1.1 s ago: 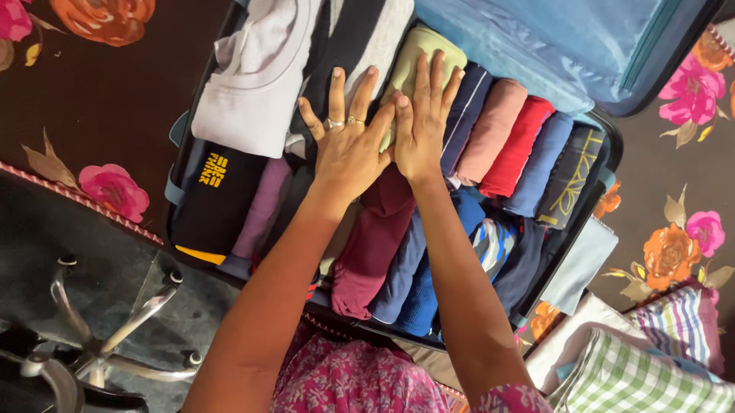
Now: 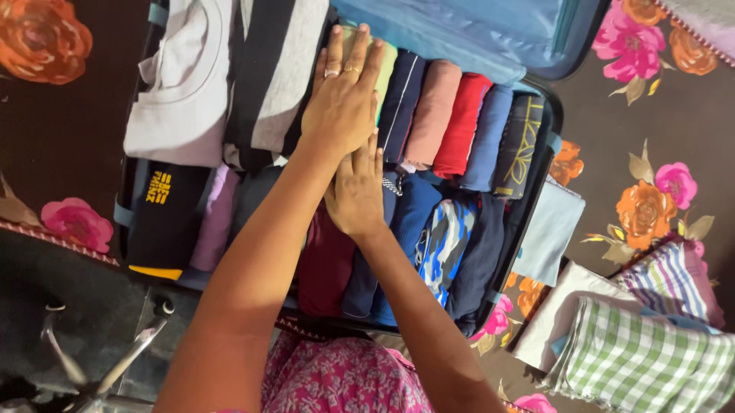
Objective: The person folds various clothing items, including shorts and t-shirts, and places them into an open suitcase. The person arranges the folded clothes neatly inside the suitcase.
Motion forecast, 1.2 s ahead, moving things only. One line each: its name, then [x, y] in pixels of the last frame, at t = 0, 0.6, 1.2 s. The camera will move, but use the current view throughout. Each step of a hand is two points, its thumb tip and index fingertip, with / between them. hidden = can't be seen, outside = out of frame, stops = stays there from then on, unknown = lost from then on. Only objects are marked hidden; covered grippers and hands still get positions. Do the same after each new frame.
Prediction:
folded light green garment: [358, 83] [352, 92] [379, 105]
left hand: [375, 95]/[379, 37] [371, 89]/[373, 38] [510, 213]/[520, 168]
right hand: [325, 170]/[347, 127] [351, 197]/[363, 165] [520, 241]/[522, 232]

